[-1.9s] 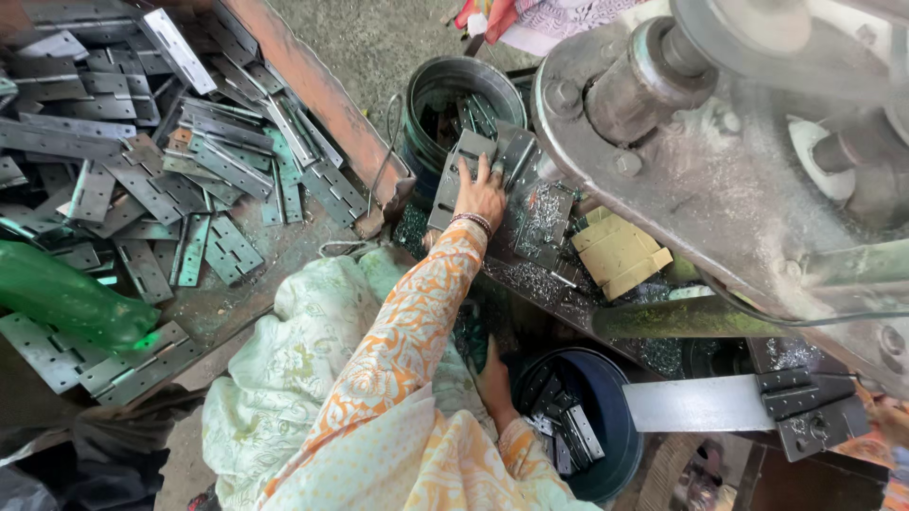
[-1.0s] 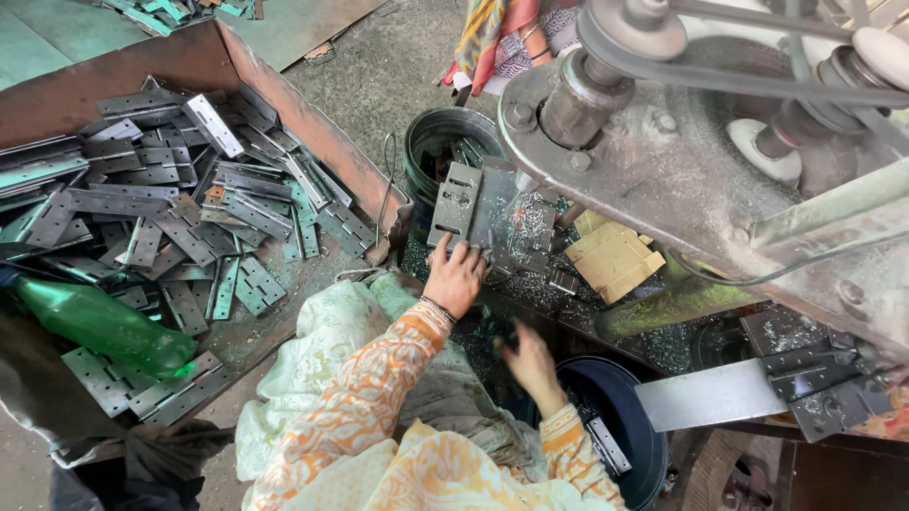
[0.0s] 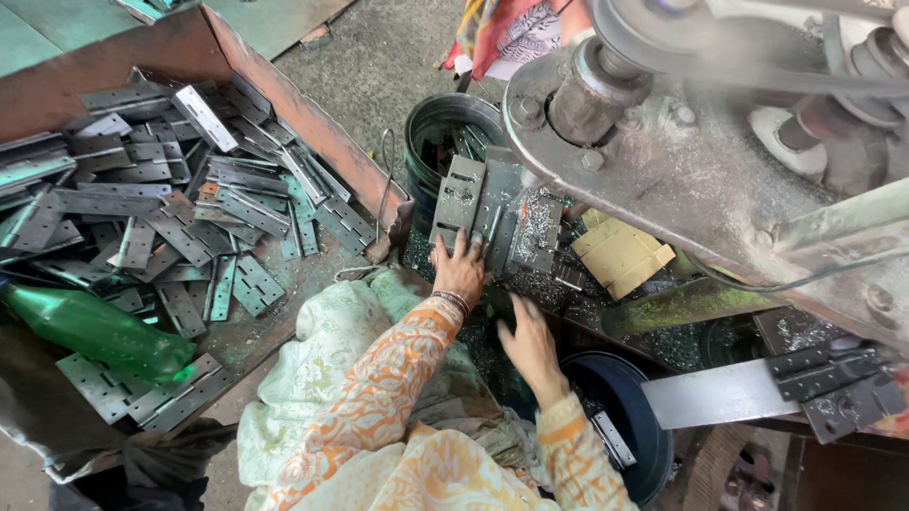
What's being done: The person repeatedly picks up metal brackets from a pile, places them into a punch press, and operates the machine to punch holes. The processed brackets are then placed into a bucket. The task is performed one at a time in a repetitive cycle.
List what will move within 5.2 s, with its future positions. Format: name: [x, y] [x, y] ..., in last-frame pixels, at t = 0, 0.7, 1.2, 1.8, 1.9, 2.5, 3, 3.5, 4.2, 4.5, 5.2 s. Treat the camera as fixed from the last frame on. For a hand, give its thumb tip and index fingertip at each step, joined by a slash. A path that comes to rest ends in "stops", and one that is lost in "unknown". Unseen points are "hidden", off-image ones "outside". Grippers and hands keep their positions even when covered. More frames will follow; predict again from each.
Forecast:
bent metal lever with dark green grip: [500, 312] [495, 346] [485, 348] [481, 348] [488, 351] [481, 351] [500, 345] stops
steel hinge bracket: [496, 230] [498, 216] [495, 210] [499, 202] [503, 205] [495, 182] [504, 191] [504, 191] [504, 191] [504, 191] hidden
steel hinge bracket: [254, 285] [254, 285] [254, 285] [254, 285] [254, 285] [254, 285] [254, 285] [257, 286] [265, 285] [301, 241] [498, 231]
left hand: [481, 272]/[478, 256] [485, 259]/[479, 248] [486, 251]/[484, 235] [479, 232]/[476, 206] [482, 238]/[480, 209] [488, 232]/[487, 209] [392, 237]/[392, 219] [277, 306]/[257, 296] [283, 287]/[247, 297] [317, 273]/[275, 240] [487, 277]/[487, 262]
right hand: [502, 325]/[515, 294] [494, 368]/[510, 336] [489, 368]/[511, 337] [483, 371]/[502, 345] [488, 373]/[508, 340] [481, 371]/[501, 342] [504, 369]/[518, 338] [503, 365]/[517, 337] [500, 364]/[514, 335] stops

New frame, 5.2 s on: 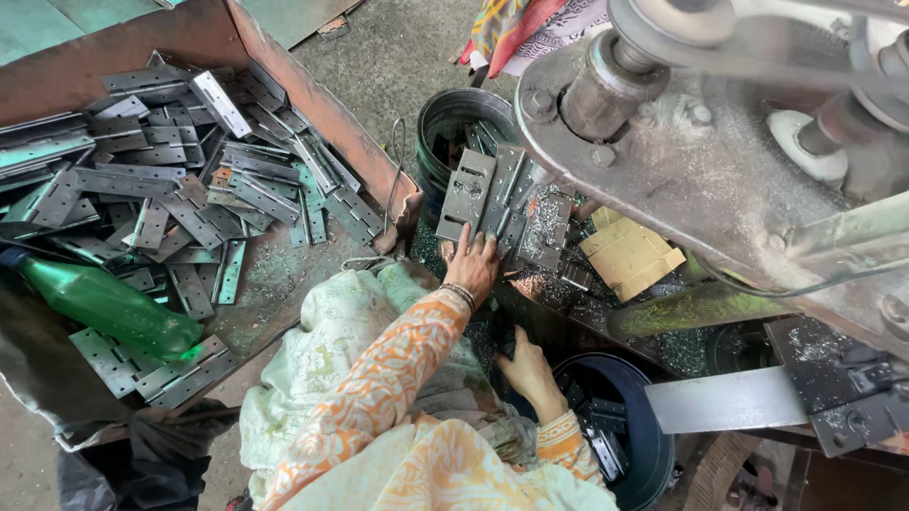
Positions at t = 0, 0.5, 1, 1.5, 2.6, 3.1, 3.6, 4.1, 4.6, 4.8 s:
steel hinge bracket: [504, 220] [504, 188] [511, 177] [501, 182] [502, 192] [506, 185] [512, 171] [505, 177] [506, 182] [498, 206]
left hand: [492, 267]/[493, 252] [495, 251]/[495, 238] [498, 252]/[499, 238] [492, 249]/[483, 233] [493, 243]/[488, 229] [499, 227]/[497, 212] [501, 212]/[500, 201] [497, 214]/[496, 200] [493, 218]/[495, 197] [482, 245]/[481, 224]
right hand: [497, 353]/[518, 323] [483, 362]/[501, 332] stops

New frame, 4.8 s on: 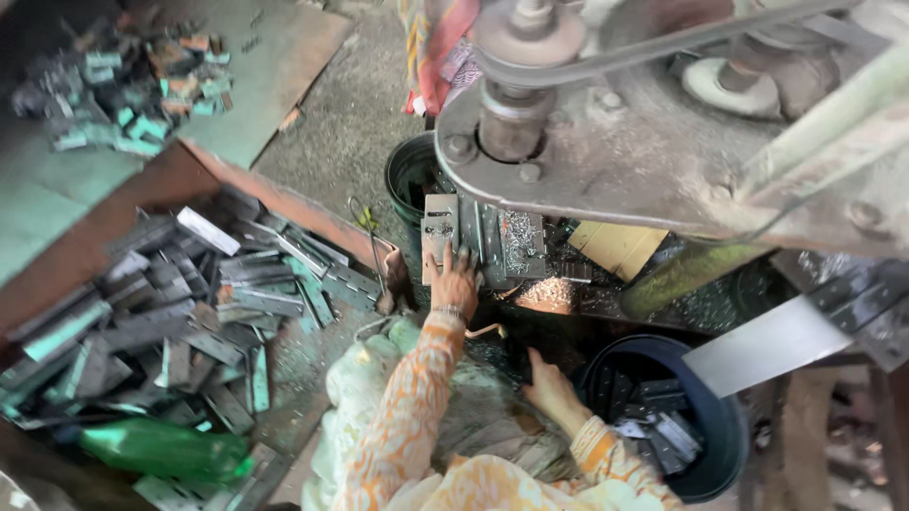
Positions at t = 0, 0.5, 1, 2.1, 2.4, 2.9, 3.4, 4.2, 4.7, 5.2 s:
steel hinge bracket: [479, 234] [476, 259] [492, 294] [477, 259] [480, 256] [476, 249] [476, 245] [480, 232] [478, 232] [482, 221]
left hand: [479, 273]/[472, 253] [461, 301]/[459, 285] [443, 299]/[450, 283] [461, 304]/[465, 280] [472, 298]/[466, 281] [464, 286]/[464, 268] [470, 266]/[468, 250] [477, 268]/[472, 250] [473, 259]/[470, 242] [367, 296]/[362, 276]
right hand: [526, 386]/[531, 346] [515, 389]/[525, 347] [505, 322]/[517, 303] [515, 399]/[526, 358] [518, 398]/[528, 354] [514, 400]/[524, 364] [507, 393]/[524, 359] [514, 385]/[526, 350] [515, 391]/[526, 353] [528, 388]/[536, 355]

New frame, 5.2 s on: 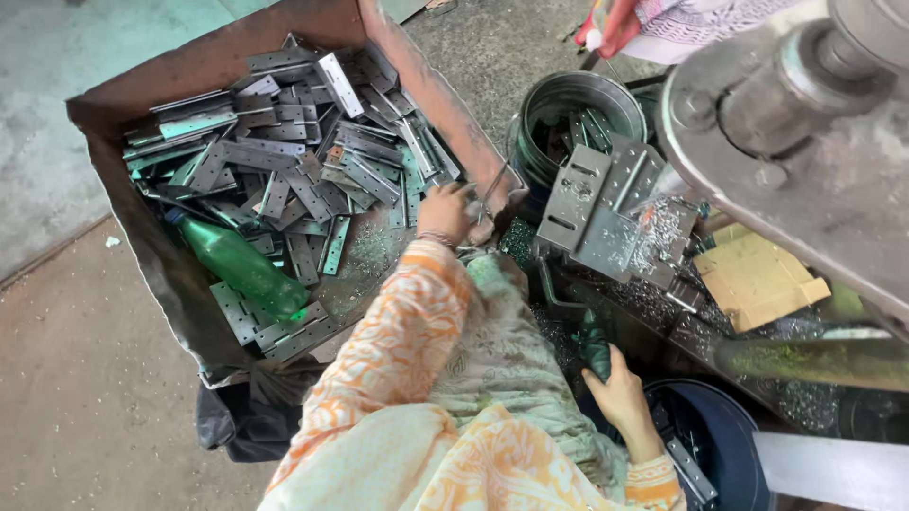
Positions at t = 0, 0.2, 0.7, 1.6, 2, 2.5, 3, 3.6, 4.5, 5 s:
bent metal lever with dark green grip: [595, 345] [596, 349] [601, 359] [603, 356] [593, 352] [584, 349] [582, 345] [589, 342] [577, 351] [584, 351]
steel hinge bracket: [334, 244] [334, 244] [339, 237] [357, 232] [348, 241] [362, 250] [463, 209] [613, 223] [620, 210] [616, 214]
left hand: [466, 214]/[469, 191] [394, 239]/[387, 221] [347, 243]/[346, 238] [350, 248]/[349, 223] [366, 271]/[346, 248] [361, 261]/[349, 243] [449, 227]/[439, 200] [583, 276]/[589, 251] [598, 273]/[593, 251] [595, 254]/[583, 246]

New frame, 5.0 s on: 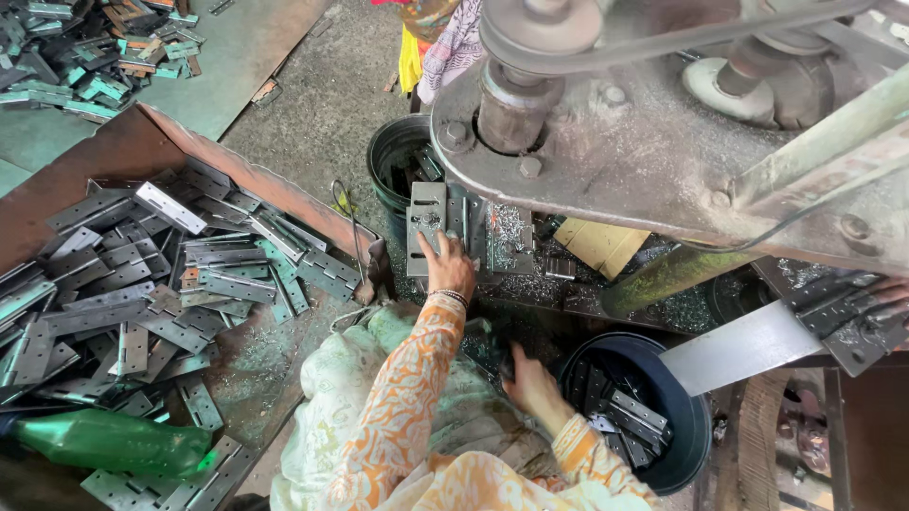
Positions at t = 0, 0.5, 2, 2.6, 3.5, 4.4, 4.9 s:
steel hinge bracket: [466, 227] [470, 220] [477, 211] [478, 205] [469, 245] [473, 258] [473, 244]
left hand: [468, 267]/[457, 264] [472, 257]/[460, 247] [470, 249]/[469, 228] [470, 237]/[468, 221] [466, 287]/[467, 271] [477, 304]/[465, 269] [468, 278]/[463, 259]
right hand: [508, 384]/[517, 343] [503, 375]/[516, 338] [509, 381]/[520, 346] [500, 379]/[514, 341] [499, 350]/[515, 320] [489, 298]/[483, 280] [500, 376]/[515, 345]

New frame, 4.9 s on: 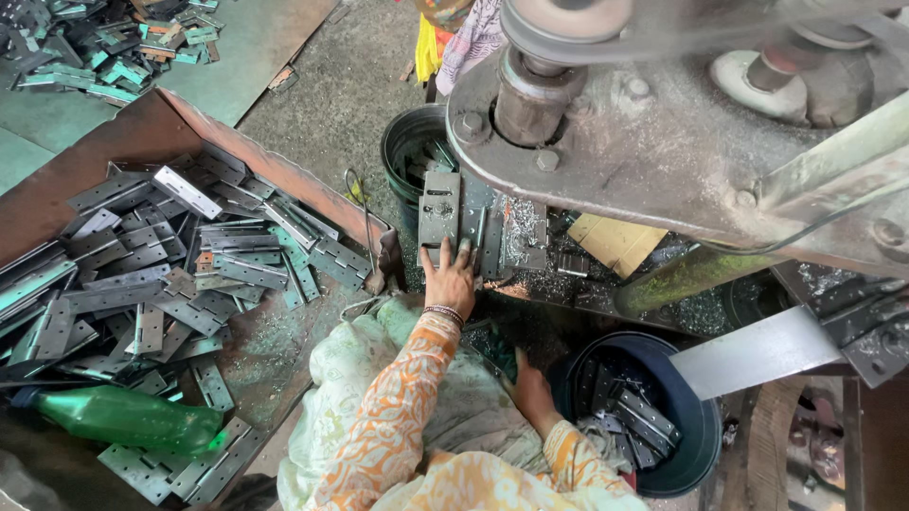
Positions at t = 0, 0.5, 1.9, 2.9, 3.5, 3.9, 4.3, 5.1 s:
bent metal lever with dark green grip: [498, 355] [504, 357] [505, 360] [528, 367] [532, 363] [533, 363] [520, 355] [508, 350]
steel hinge bracket: [481, 241] [479, 225] [485, 196] [494, 200] [494, 200] [494, 200] [494, 200] hidden
steel hinge bracket: [250, 271] [250, 271] [250, 271] [242, 276] [235, 288] [236, 278] [291, 281] [481, 234]
left hand: [476, 276]/[471, 256] [471, 257]/[467, 246] [479, 225]/[474, 213] [297, 269]/[258, 283] [276, 301]/[241, 301] [283, 288]/[253, 287] [312, 305]/[303, 282] [479, 297]/[487, 273]
right hand: [504, 375]/[520, 345] [513, 383]/[523, 345] [508, 378]/[522, 343] [533, 388]/[543, 350] [535, 385]/[546, 347] [533, 387]/[547, 345] [523, 376]/[534, 342] [511, 371]/[523, 333]

